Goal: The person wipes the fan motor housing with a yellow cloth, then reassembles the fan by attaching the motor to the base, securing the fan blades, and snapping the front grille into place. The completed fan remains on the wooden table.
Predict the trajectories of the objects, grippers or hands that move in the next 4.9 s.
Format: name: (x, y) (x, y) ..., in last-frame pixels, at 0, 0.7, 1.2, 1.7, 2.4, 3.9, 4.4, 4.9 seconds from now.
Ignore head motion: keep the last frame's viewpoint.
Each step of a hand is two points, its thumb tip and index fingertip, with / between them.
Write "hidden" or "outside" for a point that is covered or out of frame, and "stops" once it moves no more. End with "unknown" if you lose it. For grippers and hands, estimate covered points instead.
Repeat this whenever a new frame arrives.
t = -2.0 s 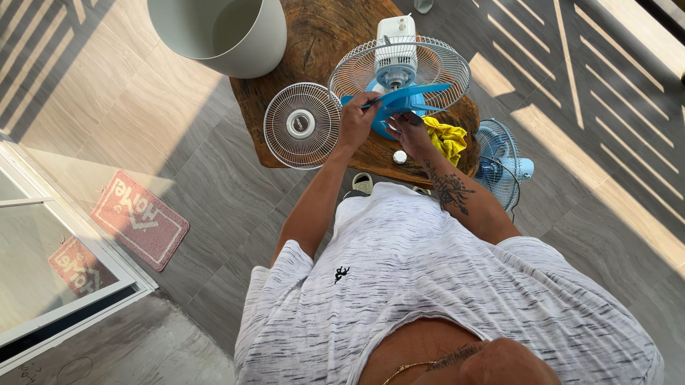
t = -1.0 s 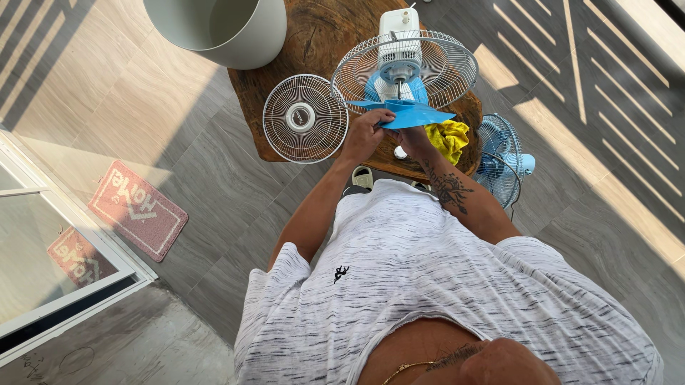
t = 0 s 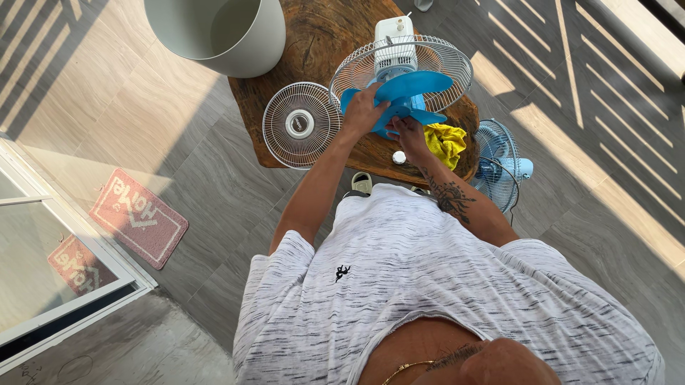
blue fan blade: (398, 102) (398, 92) (401, 93) (402, 92) (400, 94) (457, 29) stops
white round blade cap: (398, 157) (398, 157) (398, 157) (398, 157) (398, 157) (398, 157) (413, 133) (428, 108)
white front fan grille: (302, 125) (302, 125) (302, 125) (302, 125) (302, 125) (333, 92) (329, 63) (329, 63)
left hand: (390, 101)/(386, 88) (391, 86)/(383, 74) (397, 62)/(383, 38) (387, 56)/(384, 41) (334, 46)/(324, 26) (343, 147)/(325, 148) (409, 137)/(393, 122) (413, 112)/(403, 96)
right hand: (394, 116)/(389, 119) (397, 104)/(406, 104) (392, 102)/(406, 103) (399, 98)/(404, 99) (404, 102)/(419, 100) (367, 122)/(373, 100) (429, 143)/(435, 126) (422, 123)/(430, 111)

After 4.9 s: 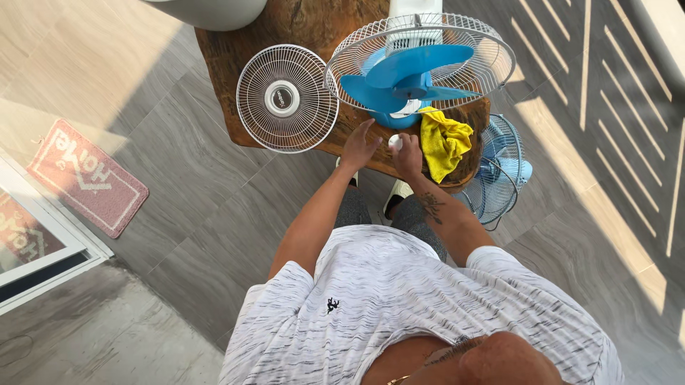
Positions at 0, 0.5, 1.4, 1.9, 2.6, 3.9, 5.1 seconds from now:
blue fan blade: (411, 83) (386, 86) (381, 82) (382, 80) (383, 79) (383, 75) (385, 71)
white round blade cap: (395, 142) (390, 102) (383, 90) (382, 90) (381, 91) (382, 87) (383, 83)
left hand: (381, 137)/(372, 117) (372, 79)/(353, 66) (363, 64)/(361, 70) (362, 64)/(360, 69) (363, 65)/(361, 70) (363, 64)/(363, 64) (364, 62)/(364, 61)
right hand: (390, 146)/(399, 134) (382, 102)/(400, 96) (376, 87)/(393, 80) (384, 84)/(394, 84) (385, 91)/(390, 87) (373, 90)/(387, 82) (387, 87)/(398, 83)

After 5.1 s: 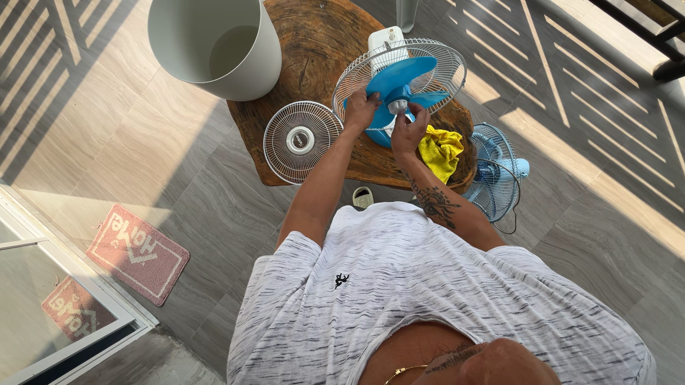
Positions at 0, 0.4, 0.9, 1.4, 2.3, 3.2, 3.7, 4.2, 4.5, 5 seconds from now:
blue fan blade: (397, 95) (397, 95) (397, 96) (396, 96) (396, 94) (390, 103) (396, 123) stops
white round blade cap: (397, 107) (396, 107) (397, 106) (395, 106) (396, 106) (399, 131) stops
white front fan grille: (302, 141) (302, 141) (302, 141) (302, 141) (302, 141) (302, 141) (302, 141) (307, 164) (309, 159) (301, 171)
left hand: (377, 93)/(377, 93) (378, 92)/(378, 93) (377, 93)/(376, 97) (376, 92)/(376, 94) (375, 93)/(373, 98) (374, 107)/(366, 98) (325, 175)/(312, 170) (301, 192)/(278, 196) (301, 187)/(288, 195) (288, 195)/(274, 203)
right hand: (401, 110)/(410, 106) (392, 114)/(402, 102) (383, 116)/(387, 116) (406, 104)/(396, 111) (388, 107)/(400, 107) (388, 140)/(406, 120) (342, 179)/(344, 162) (332, 157)/(350, 129) (334, 165)/(339, 142) (327, 162)/(333, 142)

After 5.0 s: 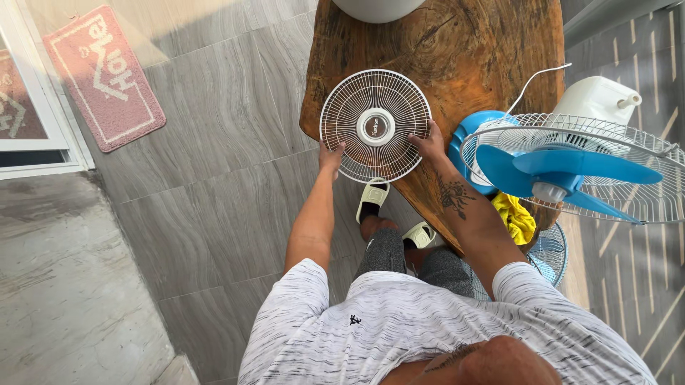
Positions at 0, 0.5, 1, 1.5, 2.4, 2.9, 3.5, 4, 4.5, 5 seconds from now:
white front fan grille: (376, 126) (343, 115) (546, 171) (551, 229) (515, 239) (503, 233) (531, 217) (552, 194) (553, 179) (556, 190)
left hand: (346, 140)/(322, 133) (301, 147)/(273, 133) (436, 173)/(428, 122) (478, 193)/(475, 184) (455, 192)/(438, 194) (434, 183)/(425, 191) (454, 173)/(462, 161) (495, 169)/(480, 129) (500, 171)/(486, 112) (495, 181)/(483, 131)
right hand: (407, 135)/(425, 117) (393, 145)/(419, 115) (581, 233)/(659, 219) (587, 273)/(628, 249) (567, 271)/(586, 253) (559, 260)/(575, 242) (612, 247)/(618, 226) (629, 220)/(652, 198) (616, 205)/(643, 182) (627, 204)/(664, 182)

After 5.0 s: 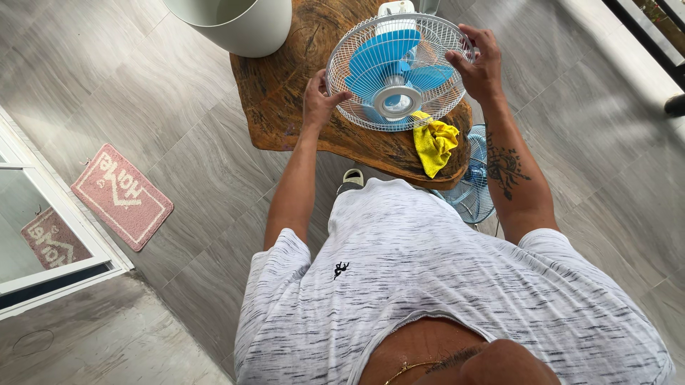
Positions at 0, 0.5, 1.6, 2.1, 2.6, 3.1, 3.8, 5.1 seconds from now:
left hand: (352, 94)/(332, 69) (396, 70)/(391, 23) (353, 96)/(335, 70) (351, 93)/(328, 69) (355, 86)/(329, 50) (357, 86)/(329, 47) (365, 97)/(330, 49) (380, 82)/(372, 25)
right hand: (443, 54)/(459, 26) (448, 104)/(448, 85) (471, 85)/(476, 69) (439, 89)/(462, 58) (440, 84)/(465, 52) (438, 83)/(464, 54) (436, 86)/(467, 54) (397, 60)/(381, 12)

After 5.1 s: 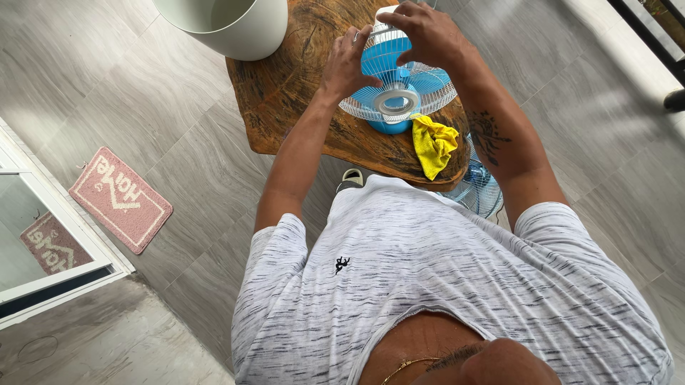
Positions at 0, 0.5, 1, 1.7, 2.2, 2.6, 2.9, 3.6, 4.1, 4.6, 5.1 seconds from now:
left hand: (380, 86)/(371, 29) (381, 88)/(371, 30) (379, 89)/(368, 32) (380, 90)/(371, 32) (382, 91)/(370, 31) (381, 93)/(367, 32) (379, 90)/(367, 32) (309, 62)/(303, 55) (335, 91)/(332, 77) (330, 87)/(332, 83) (325, 88)/(326, 82)
right hand: (397, 64)/(380, 16) (398, 60)/(397, 22) (488, 8)/(480, 12) (473, 74)/(473, 70) (468, 82)/(468, 73) (463, 85)/(464, 75) (462, 93)/(461, 71) (415, 80)/(436, 23) (417, 81)/(436, 25) stops

